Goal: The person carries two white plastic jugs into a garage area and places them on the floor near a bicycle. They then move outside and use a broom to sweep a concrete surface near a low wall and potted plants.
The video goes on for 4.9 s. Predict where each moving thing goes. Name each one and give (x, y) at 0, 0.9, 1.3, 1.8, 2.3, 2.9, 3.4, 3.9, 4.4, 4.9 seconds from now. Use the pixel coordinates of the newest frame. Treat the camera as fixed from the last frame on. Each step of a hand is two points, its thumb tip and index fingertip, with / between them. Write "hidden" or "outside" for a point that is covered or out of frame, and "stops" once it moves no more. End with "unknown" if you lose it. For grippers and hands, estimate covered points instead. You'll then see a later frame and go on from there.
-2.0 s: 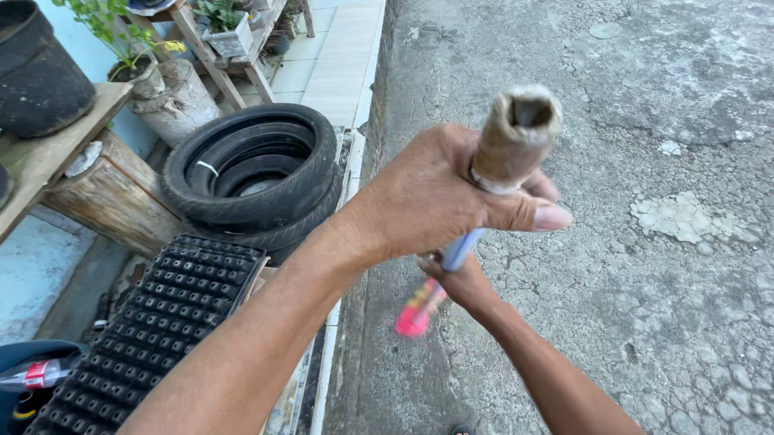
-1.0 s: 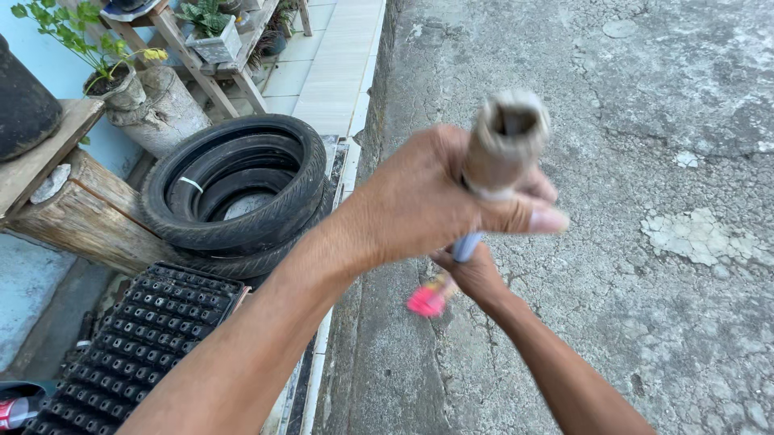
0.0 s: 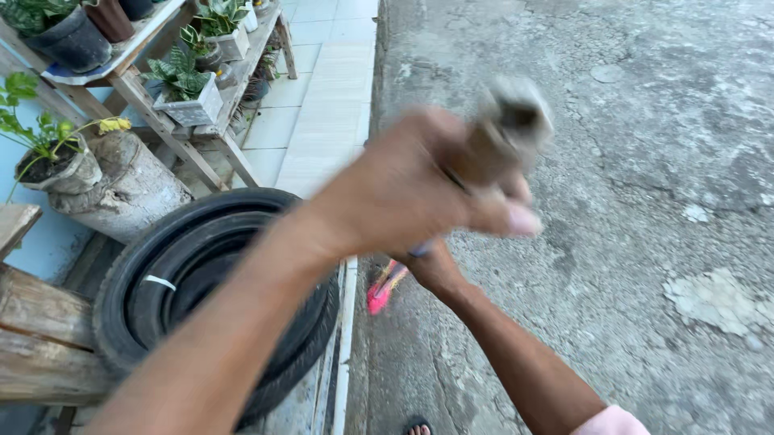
blue-handled broom with pink bristles: (418, 251) (396, 102) (459, 107) (414, 63) (467, 80) (407, 7) outside outside outside outside
left hand: (551, 226)/(537, 207) outside/(453, 3) outside outside outside outside outside outside outside outside
right hand: (389, 246)/(390, 231) (385, 120)/(388, 122) (451, 157)/(446, 156) (399, 84)/(400, 87) (460, 127)/(455, 126) (395, 48)/(396, 47) (425, 48)/(424, 52) (421, 36)/(422, 39) (444, 27)/(443, 29) (490, 27)/(491, 25)

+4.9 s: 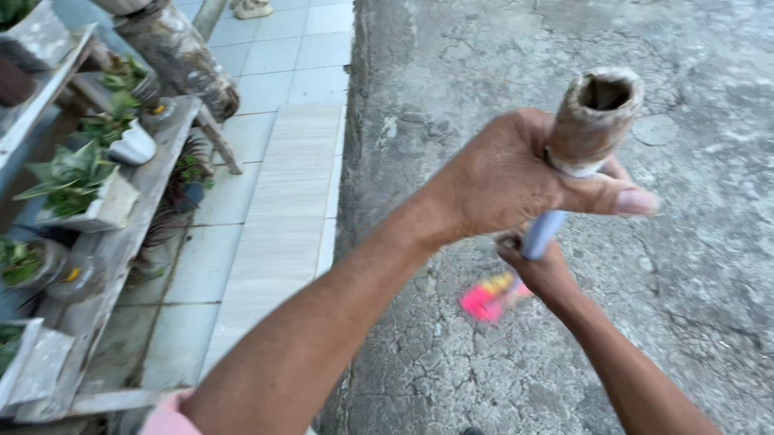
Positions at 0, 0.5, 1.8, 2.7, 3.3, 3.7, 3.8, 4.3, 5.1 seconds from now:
blue-handled broom with pink bristles: (535, 247) (732, 330) outside hidden outside outside outside hidden hidden
left hand: (633, 220)/(607, 203) outside unknown
right hand: (501, 253)/(504, 243) (653, 319)/(645, 307) outside outside outside outside outside outside outside

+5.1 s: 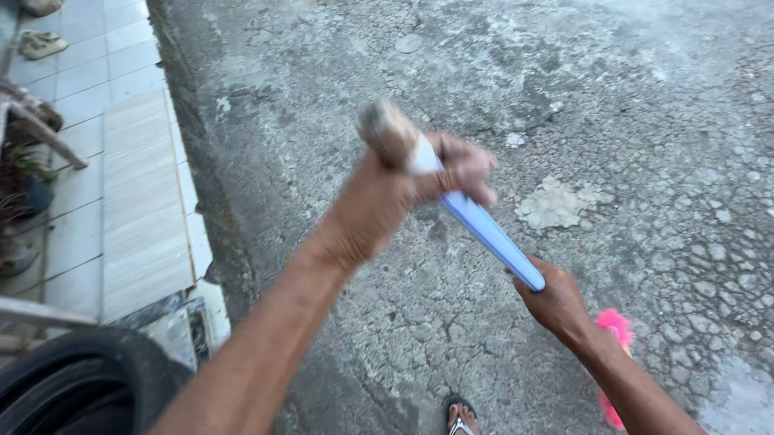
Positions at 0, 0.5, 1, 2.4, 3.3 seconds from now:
blue-handled broom with pink bristles: (530, 277) (391, 377) (530, 390) outside outside
left hand: (494, 168)/(490, 185) outside/(522, 373) (483, 430)/(474, 321) unknown
right hand: (515, 281)/(509, 271) (379, 350)/(372, 340) (510, 355)/(500, 340) outside outside

